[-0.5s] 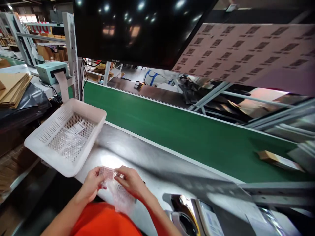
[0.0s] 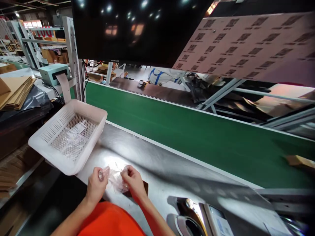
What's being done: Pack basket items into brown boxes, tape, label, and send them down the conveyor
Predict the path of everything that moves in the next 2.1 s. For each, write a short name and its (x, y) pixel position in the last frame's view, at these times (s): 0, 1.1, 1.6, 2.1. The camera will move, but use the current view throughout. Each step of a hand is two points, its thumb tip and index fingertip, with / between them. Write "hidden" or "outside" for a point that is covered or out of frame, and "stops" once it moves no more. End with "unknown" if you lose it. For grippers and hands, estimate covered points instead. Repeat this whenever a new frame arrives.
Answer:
pink bubble wrap pouch: (115, 180) hidden hidden (149, 204)
small item in clear plastic bag: (72, 140) (74, 141) (62, 129) (119, 158)
left hand: (108, 174)/(104, 173) (72, 133)/(68, 133) (70, 126)/(63, 127) (133, 158)/(123, 151)

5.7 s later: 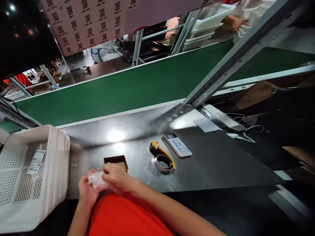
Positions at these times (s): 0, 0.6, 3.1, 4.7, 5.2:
pink bubble wrap pouch: (100, 182) (110, 166) (115, 166) hidden hidden
small brown cardboard box: (116, 164) (116, 164) (114, 167) (109, 169) (109, 168)
left hand: (92, 171)/(97, 173) (111, 164)/(107, 156) (119, 174)/(116, 172) (118, 182)/(120, 177) (116, 176)/(120, 170)
right hand: (103, 177)/(105, 179) (116, 174)/(112, 168) (125, 174)/(119, 162) unknown

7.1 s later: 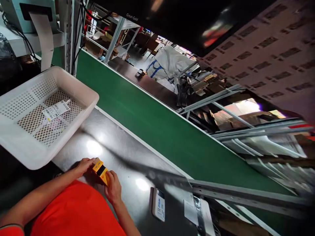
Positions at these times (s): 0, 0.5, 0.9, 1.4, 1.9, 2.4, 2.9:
yellow tape dispenser: (101, 172) (102, 174) (102, 172) (100, 173) (100, 172) (103, 173) (113, 183)
left hand: (94, 158)/(95, 165) (97, 158)/(95, 166) (94, 157)/(95, 162) (91, 160)/(91, 165) (90, 163)/(92, 163) (90, 177)/(100, 162) (91, 178)/(100, 164)
right hand: (106, 184)/(106, 172) (107, 187)/(102, 172) (108, 188)/(102, 172) (109, 184)/(101, 170) (107, 182)/(100, 170) (107, 185)/(101, 171) (118, 192)/(110, 180)

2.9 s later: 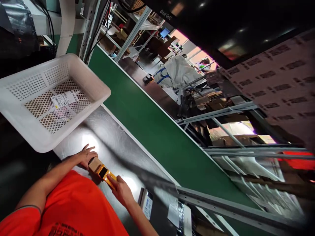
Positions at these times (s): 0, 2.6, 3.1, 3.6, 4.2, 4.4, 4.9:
small brown cardboard box: (94, 167) (114, 163) hidden hidden (114, 166) stops
yellow tape dispenser: (108, 177) hidden hidden hidden (143, 207) stops
white shipping label: (64, 99) (70, 92) (73, 94) (97, 151) (94, 171) (98, 168) (93, 178)
left hand: (89, 169)/(98, 157) (79, 110)/(83, 104) (78, 100)/(77, 102) (107, 171)/(108, 151) (117, 178)/(111, 172) (117, 182)/(112, 179) (121, 187)/(111, 181)
right hand: (113, 185)/(107, 173) (123, 165)/(120, 161) unknown

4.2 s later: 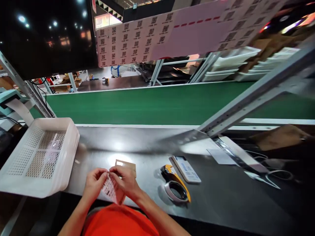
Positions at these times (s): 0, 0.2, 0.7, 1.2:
white shipping label: (111, 188) (113, 183) (121, 194) (122, 194)
left hand: (108, 173)/(109, 173) (113, 176)/(114, 178) (118, 177)/(118, 181) (125, 180)/(118, 186)
right hand: (110, 172)/(108, 174) (115, 176)/(112, 177) (117, 179)/(117, 182) (123, 188)/(123, 190)

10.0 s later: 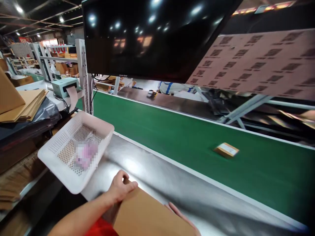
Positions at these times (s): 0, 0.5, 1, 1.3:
larger brown folding cardboard box: (150, 216) outside outside (146, 216)
left hand: (136, 182)/(129, 181) (133, 196)/(137, 195) (141, 192)/(143, 189) (133, 201)/(139, 197)

